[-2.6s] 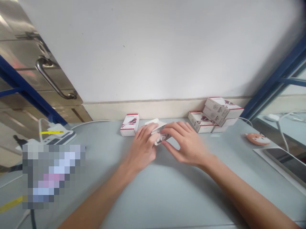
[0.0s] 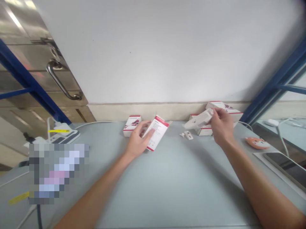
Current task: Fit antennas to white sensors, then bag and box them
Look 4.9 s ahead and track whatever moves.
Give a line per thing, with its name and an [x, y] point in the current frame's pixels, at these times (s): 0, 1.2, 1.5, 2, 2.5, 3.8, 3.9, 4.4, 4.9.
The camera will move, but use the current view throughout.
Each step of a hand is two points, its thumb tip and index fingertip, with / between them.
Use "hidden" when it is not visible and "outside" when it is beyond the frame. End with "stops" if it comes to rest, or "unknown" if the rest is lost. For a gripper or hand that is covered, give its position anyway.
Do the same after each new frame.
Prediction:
white and red detector box: [156, 133] [161, 129] stops
white motion sensor: hidden [170, 135] [170, 140] [166, 149] [166, 148] [166, 150] [167, 152] [169, 155] [172, 163]
clear plastic bag: hidden [172, 131] [176, 131] [187, 120] [180, 124] stops
left hand: [153, 132]/[152, 125] [165, 136]/[169, 135] [164, 136]/[172, 137] [169, 150]/[170, 141] [164, 138]/[173, 141] [162, 144]/[174, 146] [163, 146]/[175, 151] [166, 147]/[177, 158] [166, 154]/[178, 160]

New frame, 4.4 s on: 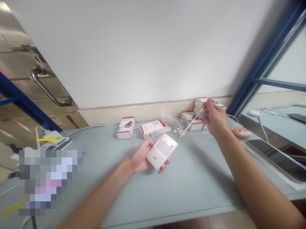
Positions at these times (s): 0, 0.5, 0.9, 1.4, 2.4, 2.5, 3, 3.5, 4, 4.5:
white motion sensor: [162, 151] [165, 159] [164, 158] [165, 158] [161, 150] [160, 148] [154, 138] [148, 134] [152, 138] [154, 139]
clear plastic bag: [172, 122] [172, 122] [172, 122] [172, 122] [172, 122] [172, 122] [171, 121] [169, 113] [167, 118] [166, 118]
left hand: [158, 144]/[170, 153] [159, 151]/[170, 155] [158, 152]/[171, 154] [159, 152]/[172, 154] [156, 144]/[167, 145] [155, 144]/[166, 144] [149, 136]/[158, 134] [143, 132]/[152, 130] [146, 135]/[157, 131] [147, 134]/[152, 124]
right hand: [210, 96]/[205, 106] [218, 93]/[213, 102] [214, 95]/[212, 101] [210, 98]/[207, 104] [173, 126]/[180, 131] [169, 131]/[177, 135] [177, 127]/[176, 129] [184, 119]/[178, 116] [186, 120]/[175, 116] [185, 121]/[175, 115]

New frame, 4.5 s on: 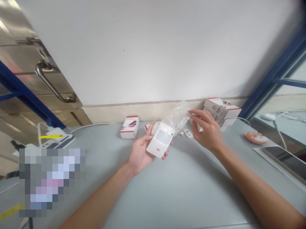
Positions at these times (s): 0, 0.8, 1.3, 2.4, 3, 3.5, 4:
white motion sensor: [161, 140] [163, 143] [169, 136] [167, 138] [156, 131] [152, 130] [150, 130]
clear plastic bag: [176, 118] [168, 125] [168, 118] [167, 137] [159, 132] [155, 131] [153, 130]
left hand: [154, 135]/[159, 124] [159, 139]/[161, 128] [164, 141]/[165, 130] [169, 150]/[167, 135] [156, 130]/[159, 127] [155, 129]/[156, 124] [152, 127]/[153, 124]
right hand: [195, 122]/[185, 115] [172, 129]/[167, 135] [169, 139]/[168, 132] [167, 152]/[161, 142] [173, 137]/[172, 141] [166, 138]/[167, 144] [167, 141]/[169, 139]

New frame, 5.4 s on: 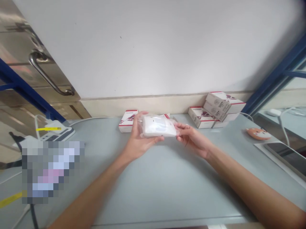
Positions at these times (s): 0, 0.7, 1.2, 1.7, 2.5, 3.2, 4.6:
white and red detector box: [160, 119] [160, 119] [160, 119] [160, 119] [160, 119] [159, 132] [162, 134]
white motion sensor: [158, 127] [155, 131] [162, 127] [163, 129] [159, 129] [175, 122] [174, 119]
clear plastic bag: [158, 126] [158, 130] [162, 126] [164, 129] [159, 126] [176, 118] [176, 117]
left hand: [163, 139]/[148, 115] [160, 131]/[155, 127] [149, 127]/[161, 125] [153, 124]/[158, 139] [147, 116]/[162, 128] [159, 140]/[153, 131] [164, 142]/[159, 132]
right hand: [173, 134]/[173, 127] [172, 127]/[176, 133] [173, 131]/[176, 133] [177, 123]/[180, 129] [161, 150]/[161, 126] [172, 129]/[176, 118] [175, 126]/[184, 109]

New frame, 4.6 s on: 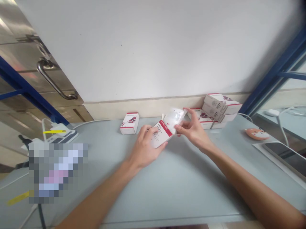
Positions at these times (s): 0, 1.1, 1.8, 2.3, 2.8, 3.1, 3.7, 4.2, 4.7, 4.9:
white and red detector box: [161, 134] [156, 130] [160, 134] [159, 133] [154, 134] [155, 134] [155, 138] [157, 137] stops
white motion sensor: [173, 120] [157, 126] [162, 131] [160, 130] [154, 129] [156, 131] hidden hidden hidden hidden
clear plastic bag: [175, 118] [157, 126] [162, 131] [160, 130] [154, 128] [156, 131] hidden hidden hidden hidden
small white bracket joint: hidden [179, 131] [188, 113] [166, 128] hidden hidden hidden hidden hidden hidden
small white mounting plate: [187, 130] [187, 130] [187, 130] [187, 129] [186, 129] [174, 113] hidden hidden hidden hidden
left hand: [163, 142]/[158, 133] [166, 143]/[146, 122] [167, 144]/[154, 122] [167, 142]/[153, 124] [163, 136]/[145, 117] [165, 140]/[147, 121] [161, 138]/[148, 118] [161, 139]/[158, 126] [156, 135]/[145, 120] [158, 137]/[151, 120]
right hand: [174, 127]/[182, 110] [181, 131]/[178, 132] [188, 117]/[184, 116] [171, 136]/[167, 137] [186, 129]/[184, 126] [178, 122]/[176, 116] [162, 127]/[153, 131] [166, 120]/[164, 125] [162, 126]/[159, 123] [163, 124]/[161, 126]

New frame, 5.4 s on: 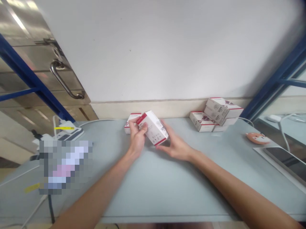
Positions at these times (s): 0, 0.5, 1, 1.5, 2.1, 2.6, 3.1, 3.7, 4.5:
white and red detector box: [153, 128] [147, 129] [146, 122] stops
white and red detector box: [202, 122] [202, 122] [202, 122] [187, 122] [163, 128] [171, 136] [166, 133] [161, 129] [170, 129]
white motion sensor in clear bag: hidden hidden hidden hidden hidden hidden hidden [169, 133] [186, 119]
left hand: [149, 124]/[142, 120] [132, 122]/[133, 120] [142, 129]/[139, 120] [161, 141]/[166, 134] [173, 145]/[158, 124] [167, 148]/[175, 148] unknown
right hand: [157, 147]/[160, 120] [155, 139]/[149, 130] [166, 126]/[163, 116] [181, 128]/[181, 118] [172, 130]/[170, 124] [174, 127]/[172, 128] [179, 135]/[177, 136] [173, 133]/[172, 131] [196, 111]/[196, 115]

